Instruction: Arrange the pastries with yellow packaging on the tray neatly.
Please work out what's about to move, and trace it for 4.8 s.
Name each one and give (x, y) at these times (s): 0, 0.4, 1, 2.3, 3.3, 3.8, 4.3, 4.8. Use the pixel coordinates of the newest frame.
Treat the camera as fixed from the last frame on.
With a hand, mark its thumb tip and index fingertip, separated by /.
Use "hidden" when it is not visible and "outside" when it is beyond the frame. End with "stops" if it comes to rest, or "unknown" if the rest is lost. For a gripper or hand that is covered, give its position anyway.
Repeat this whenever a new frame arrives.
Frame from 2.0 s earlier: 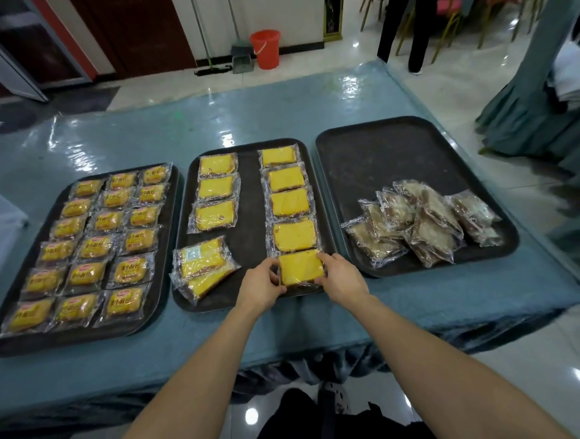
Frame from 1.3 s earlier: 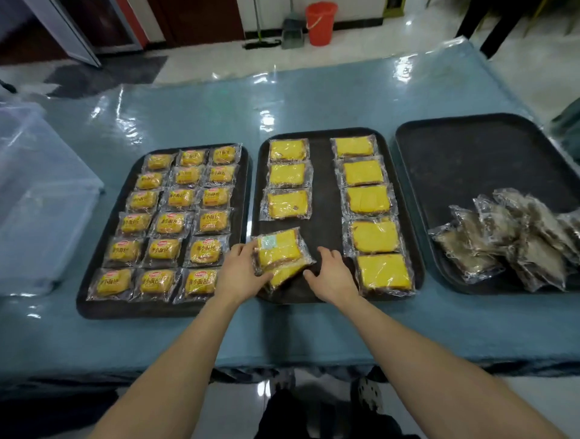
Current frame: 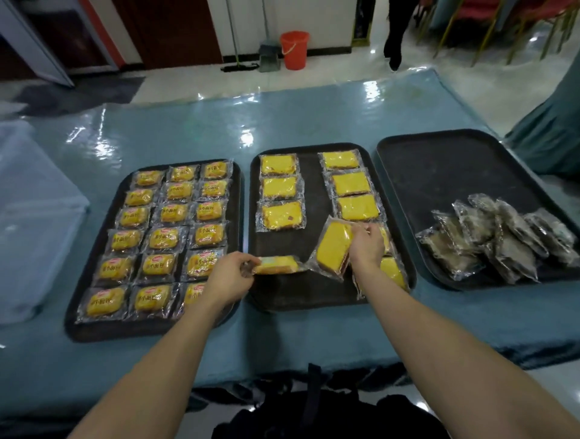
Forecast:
yellow wrapped pastry: (276, 264) (263, 293) (276, 296) (276, 296) (288, 272) (290, 284) stops
yellow wrapped pastry: (333, 246) (290, 279) (283, 265) (282, 244) stops
left hand: (248, 276)/(261, 263) (238, 305)/(257, 290) (265, 278)/(261, 259) (255, 256)/(259, 247) (261, 269)/(265, 250) (274, 302)/(271, 277) (275, 297)/(268, 279) (263, 273)/(261, 252)
right hand: (358, 228)/(355, 227) (294, 250)/(294, 246) (291, 275)/(317, 245) (305, 255)/(319, 243) (300, 279)/(304, 278) (308, 291)/(317, 272) (307, 287)/(315, 265) (313, 272)/(329, 256)

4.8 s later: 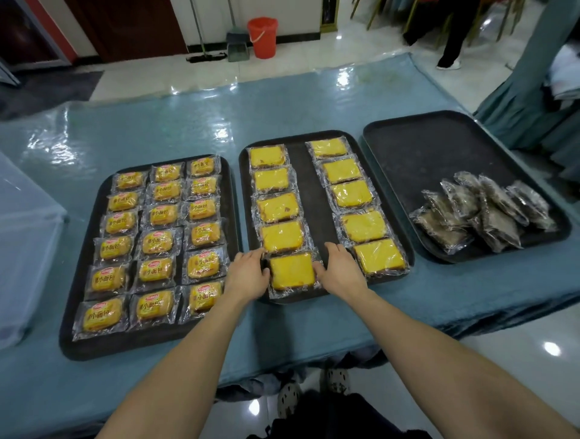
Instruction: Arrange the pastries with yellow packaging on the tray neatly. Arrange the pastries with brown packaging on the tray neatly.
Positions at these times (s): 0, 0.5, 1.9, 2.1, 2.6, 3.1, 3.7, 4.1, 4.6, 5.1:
brown wrapped pastry: (503, 199) (503, 199) (475, 178) (458, 172) (451, 163) (451, 145) (446, 144) (441, 143) (444, 124) (445, 125)
left hand: (266, 267)/(261, 246) (295, 238)/(293, 224) (433, 173)/(431, 170) (432, 164)/(422, 165) (427, 162)/(412, 152) (440, 152)/(416, 148) (430, 153)/(418, 144) (432, 160)/(419, 142) (434, 142)/(422, 124) (455, 177)/(446, 191)
right hand: (316, 260)/(329, 243) (364, 219)/(371, 206) (466, 172)/(480, 165) (471, 151)/(469, 153) (473, 158)/(465, 148) (471, 157)/(465, 158) (457, 157)/(463, 126) (456, 152)/(461, 145) (461, 133)/(466, 127) (472, 180)/(464, 181)

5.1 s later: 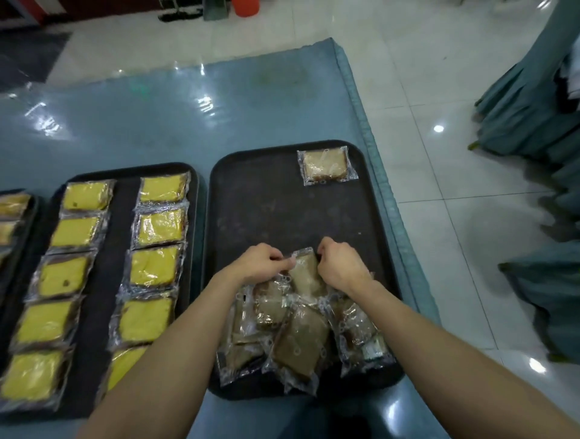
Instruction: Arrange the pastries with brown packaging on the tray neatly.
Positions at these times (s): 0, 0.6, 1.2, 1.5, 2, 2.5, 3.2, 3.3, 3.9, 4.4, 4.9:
brown wrapped pastry: (305, 273) (260, 240) (258, 219) (252, 180) (249, 173) stops
brown wrapped pastry: (270, 301) (270, 301) (270, 301) (270, 301) (270, 301) (269, 295) (262, 258) (270, 268) (289, 258) (296, 244) (327, 203)
left hand: (296, 255)/(285, 272) (240, 262)/(227, 246) (247, 239)/(238, 211) (241, 197)/(233, 176) (241, 209)/(233, 196) (270, 259)/(270, 266) (234, 223)/(241, 224) (249, 239)/(242, 229) (286, 255)/(273, 229) (283, 262)/(278, 236) (311, 222)/(309, 199)
right hand: (326, 258)/(323, 254) (285, 257)/(299, 235) (279, 235)/(290, 210) (272, 195)/(280, 176) (275, 209)/(286, 188) (316, 258)/(312, 249) (314, 242)/(306, 241) (310, 248)/(307, 232) (307, 274)/(318, 252) (310, 257)/(321, 233) (345, 219)/(351, 196)

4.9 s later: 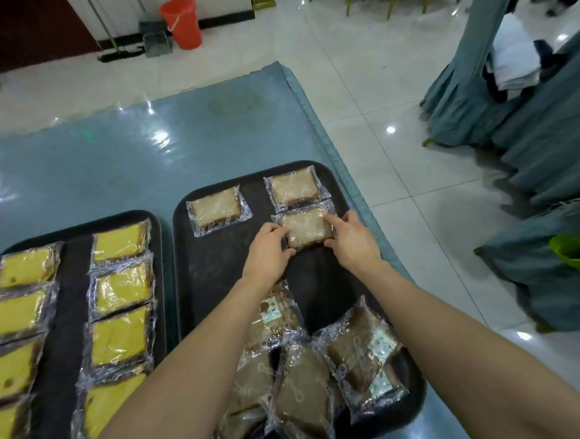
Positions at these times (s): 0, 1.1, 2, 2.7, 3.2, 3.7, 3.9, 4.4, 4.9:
brown wrapped pastry: (274, 317) (224, 324) (261, 308) (223, 242) stops
brown wrapped pastry: (251, 380) (251, 380) (251, 380) (251, 380) (251, 380) (233, 351) (234, 351) (236, 310) (233, 283)
left hand: (292, 249)/(286, 226) (196, 280)/(216, 288) (260, 344)/(236, 292) (215, 269)/(199, 244) (219, 306)/(207, 315) (215, 309)/(216, 281) (242, 358)/(210, 317) (226, 336)/(215, 300) (222, 309)/(210, 276)
right hand: (327, 240)/(328, 215) (219, 341)/(245, 306) (279, 325)/(288, 286) (250, 257)/(259, 235) (248, 312)/(263, 294) (276, 341)/(266, 319) (277, 339)/(283, 348) (261, 325)/(271, 293) (258, 300)/(269, 276)

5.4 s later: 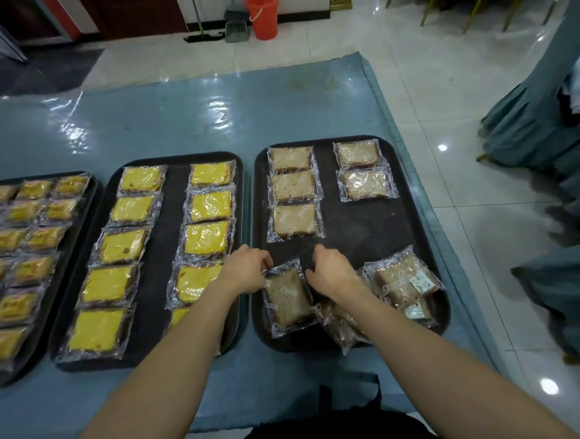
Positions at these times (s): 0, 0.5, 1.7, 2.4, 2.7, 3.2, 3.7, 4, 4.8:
brown wrapped pastry: (288, 297) (268, 277) (296, 258) stops
left hand: (258, 272)/(270, 263) (251, 269)/(246, 255) (282, 281)/(271, 254) (326, 252)/(306, 223) (318, 247)/(303, 227) (289, 216)/(278, 202) (284, 180)/(279, 163) (271, 178)/(274, 162) (271, 193)/(272, 180)
right hand: (309, 271)/(318, 261) (267, 319)/(291, 252) (311, 280)/(326, 253) (367, 274)/(401, 249) (366, 288)/(404, 252) (342, 228)/(350, 207) (306, 170)/(310, 157) (313, 174)/(310, 158) (330, 194)/(329, 181)

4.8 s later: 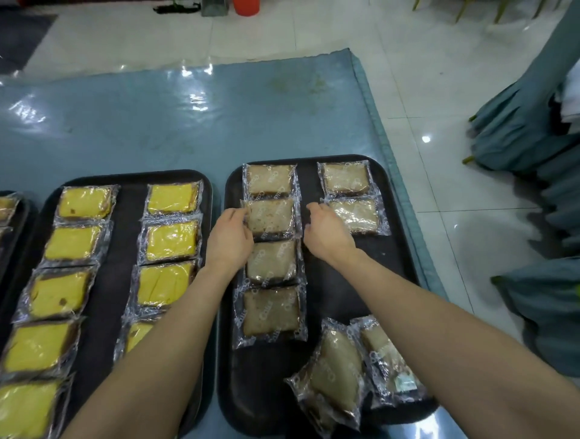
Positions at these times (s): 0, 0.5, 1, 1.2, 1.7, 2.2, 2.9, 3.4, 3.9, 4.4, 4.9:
brown wrapped pastry: (338, 369) (338, 369) (340, 363) (358, 367) (356, 369) (283, 369) (281, 376) (354, 354) (363, 361) (275, 376) (274, 369)
brown wrapped pastry: (311, 398) (311, 398) (353, 428) outside outside stops
brown wrapped pastry with label: (382, 348) (384, 344) (393, 341) (394, 336) (391, 326) (395, 321) stops
left hand: (243, 226)/(244, 208) (325, 302)/(324, 304) (344, 378)/(327, 332) (371, 390)/(345, 339) (343, 378)/(329, 362) (241, 358)/(256, 340) (253, 400)/(261, 352) (333, 332)/(338, 311) (336, 385)/(334, 361) (251, 400)/(249, 383) (253, 396)/(251, 346)
right hand: (312, 228)/(310, 211) (390, 308)/(393, 292) (382, 368)/(395, 325) (379, 379)/(400, 318) (370, 358)/(363, 318) (347, 372)/(342, 336) (297, 370)/(310, 348) (381, 364)/(401, 380) (395, 358)/(400, 366) (314, 382)/(312, 355) (303, 376)/(303, 341)

